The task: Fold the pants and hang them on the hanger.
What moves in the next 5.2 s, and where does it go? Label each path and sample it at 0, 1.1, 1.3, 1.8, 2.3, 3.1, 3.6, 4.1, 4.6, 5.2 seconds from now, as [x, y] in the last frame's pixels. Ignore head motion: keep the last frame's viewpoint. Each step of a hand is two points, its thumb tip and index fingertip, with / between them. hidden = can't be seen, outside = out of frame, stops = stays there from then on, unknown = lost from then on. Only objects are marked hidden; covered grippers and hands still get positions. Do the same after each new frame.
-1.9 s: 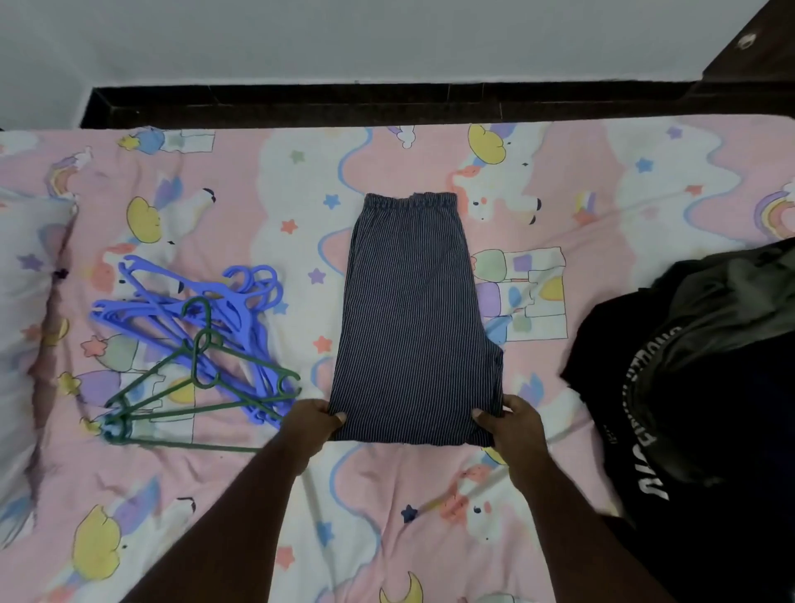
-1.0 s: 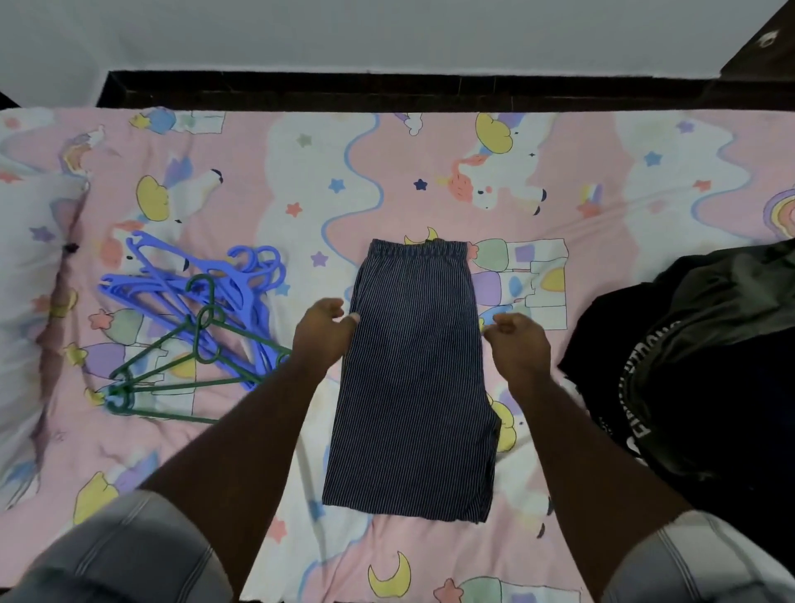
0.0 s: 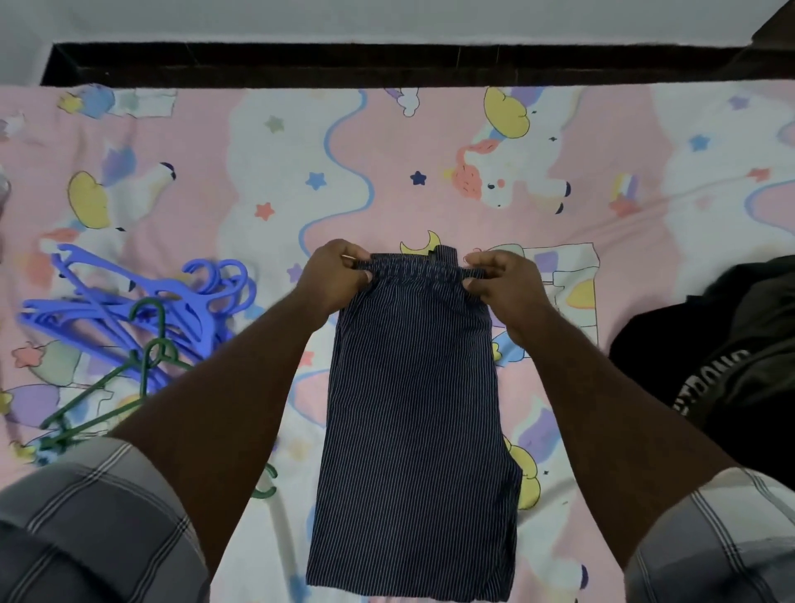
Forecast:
dark pinstriped pants: [415, 425] [409, 444] [411, 440] [413, 430] [413, 424] [414, 438] [407, 445] [408, 441] [410, 440] [412, 435]
left hand: [365, 278]/[365, 262] [328, 359]/[337, 356] [353, 309]/[361, 301] [386, 279]/[388, 272] [394, 266]/[398, 257] [409, 287]/[392, 296] [374, 225]/[397, 258] [400, 264]/[411, 284] [424, 243]/[424, 273] [372, 298]/[375, 290]
right hand: [469, 288]/[469, 263] [461, 397]/[457, 385] [462, 324]/[461, 316] [454, 270]/[464, 263] [453, 271]/[452, 248] [476, 272]/[470, 255] [436, 293]/[430, 275] [467, 291]/[461, 274] [417, 279]/[422, 272] [426, 315]/[427, 307]

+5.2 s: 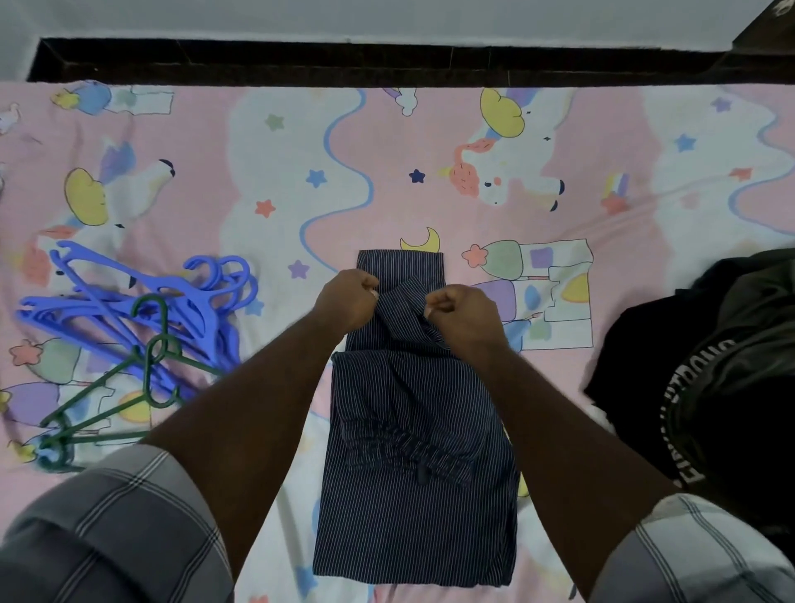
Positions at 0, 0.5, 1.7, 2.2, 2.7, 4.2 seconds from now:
left hand: [374, 293]/[377, 286] [372, 289]/[385, 260] [376, 258]/[352, 241] [348, 370]/[332, 375] [317, 416]/[345, 431] [357, 427]/[357, 430]
right hand: [428, 308]/[428, 301] [402, 283]/[406, 267] [431, 286]/[442, 249] [471, 411]/[486, 391] [485, 451]/[484, 445] [479, 456]/[487, 446]

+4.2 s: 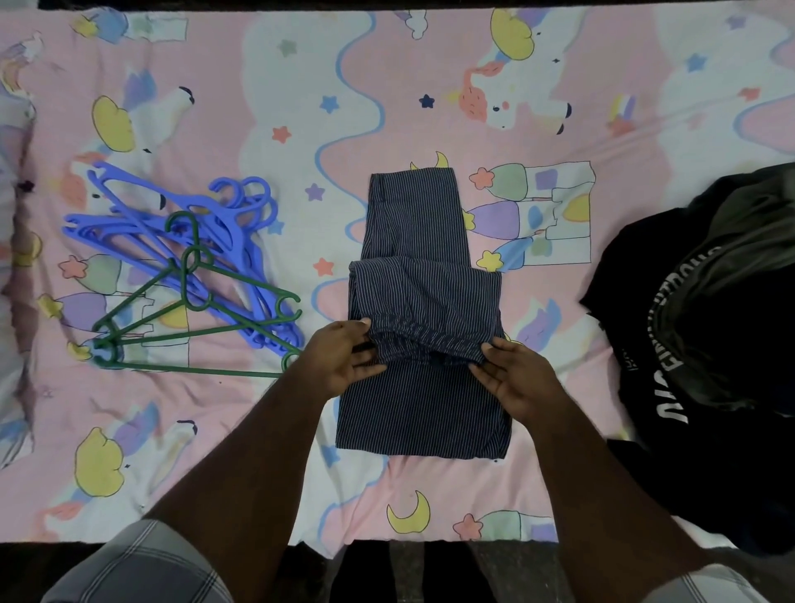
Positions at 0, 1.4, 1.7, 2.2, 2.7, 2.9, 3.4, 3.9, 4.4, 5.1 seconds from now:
dark pinstriped pants: [424, 323] [427, 312] [427, 312] [427, 312] [427, 312] [427, 312] [427, 312] [427, 312] [427, 312] [426, 299]
green plastic hanger: [195, 322] [195, 322] [204, 325] [178, 304] [375, 220] [411, 231] [422, 198] [412, 157] [413, 166] [412, 167]
left hand: [373, 325]/[373, 328] [261, 340]/[263, 335] [233, 372]/[239, 369] [199, 352]/[207, 356] [297, 289]/[298, 291] [335, 302]/[337, 298] [353, 253]/[361, 254] [373, 159]/[376, 160] [383, 150]/[378, 170] [364, 117]/[387, 168]
right hand: [481, 350]/[489, 343] [335, 331]/[338, 325] [286, 364]/[300, 351] [283, 341]/[277, 342] [481, 297]/[474, 292] [513, 303]/[507, 299] [524, 251]/[522, 248] [514, 182]/[512, 182] [474, 162]/[471, 154] [462, 150]/[453, 161]

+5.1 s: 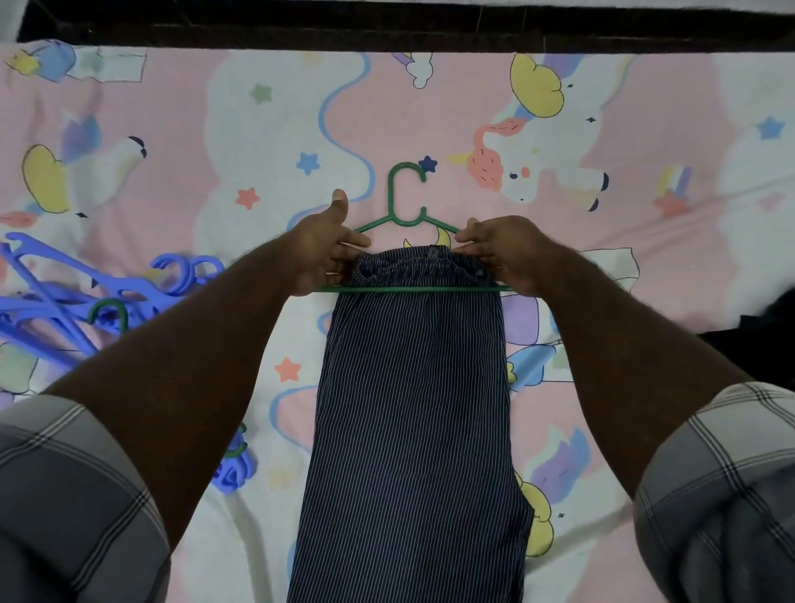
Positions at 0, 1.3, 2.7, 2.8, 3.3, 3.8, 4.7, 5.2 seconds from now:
dark pinstriped pants: [414, 429] [407, 469] [406, 543] [407, 530] [409, 526] stops
green plastic hanger: [407, 239] [398, 268] [385, 469] [388, 457] [402, 417] [399, 419] [393, 412] [403, 395]
left hand: [344, 190]/[373, 248] [347, 271]/[353, 255] [303, 447]/[307, 424] [300, 453]/[308, 430] [291, 414]/[301, 404] [306, 432]/[310, 439] [301, 394]/[311, 373] [296, 385]/[315, 383]
right hand: [468, 233]/[457, 242] [474, 275]/[463, 257] [517, 464]/[512, 444] [521, 457]/[511, 440] [537, 434]/[522, 424] [509, 463]/[513, 446] [525, 419]/[527, 400] [516, 402]/[509, 388]

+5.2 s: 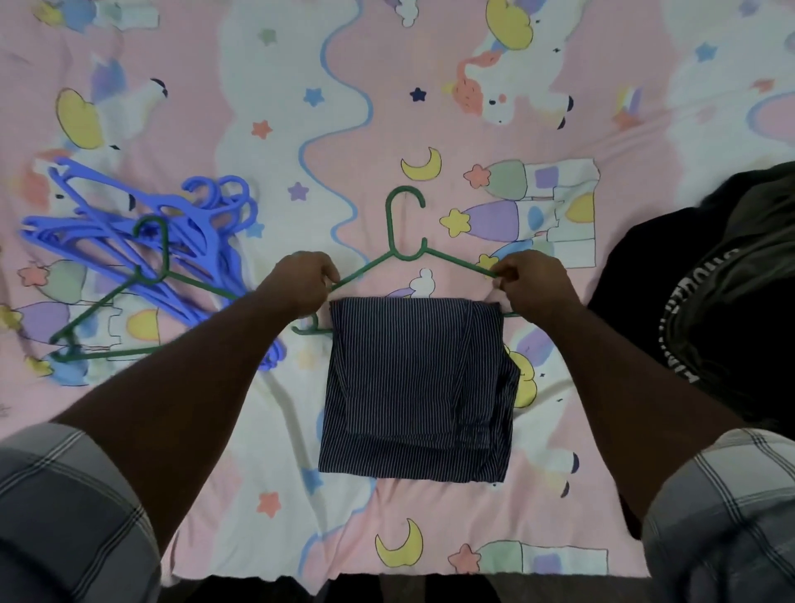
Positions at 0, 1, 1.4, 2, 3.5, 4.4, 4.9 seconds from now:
left hand: [317, 276]/[332, 277] [320, 287]/[325, 289] [298, 296]/[306, 303] [293, 297]/[301, 293] unknown
right hand: [502, 281]/[495, 273] [521, 304]/[512, 296] [524, 313]/[519, 309] [538, 301]/[528, 295] unknown

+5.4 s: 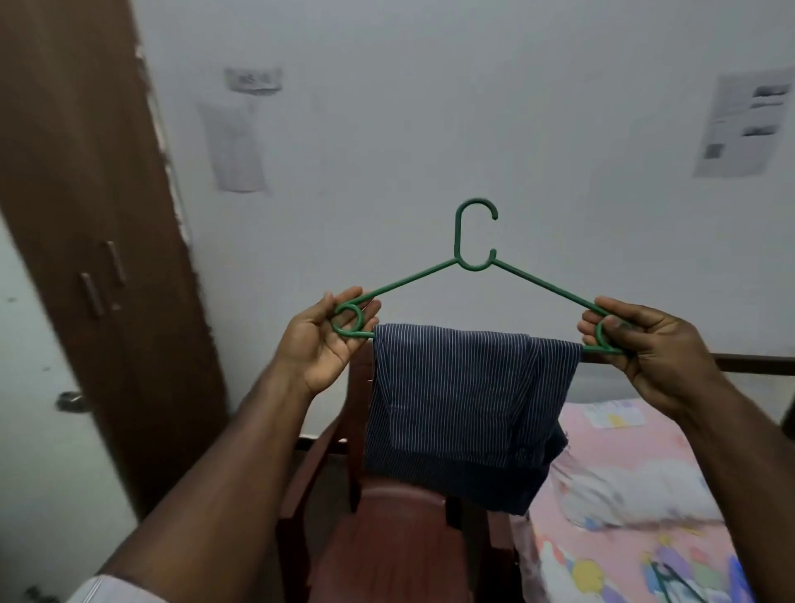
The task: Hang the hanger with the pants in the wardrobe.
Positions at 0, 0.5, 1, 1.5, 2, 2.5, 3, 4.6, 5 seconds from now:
dark pinstriped pants: [467, 410] [214, 449] outside outside outside outside outside hidden outside
green plastic hanger: [475, 285] [203, 293] outside outside outside outside outside hidden outside
left hand: [337, 297]/[364, 297] [1, 338]/[43, 323] outside outside outside outside outside outside outside
right hand: [610, 324]/[596, 303] [350, 322]/[348, 304] outside outside outside outside outside unknown

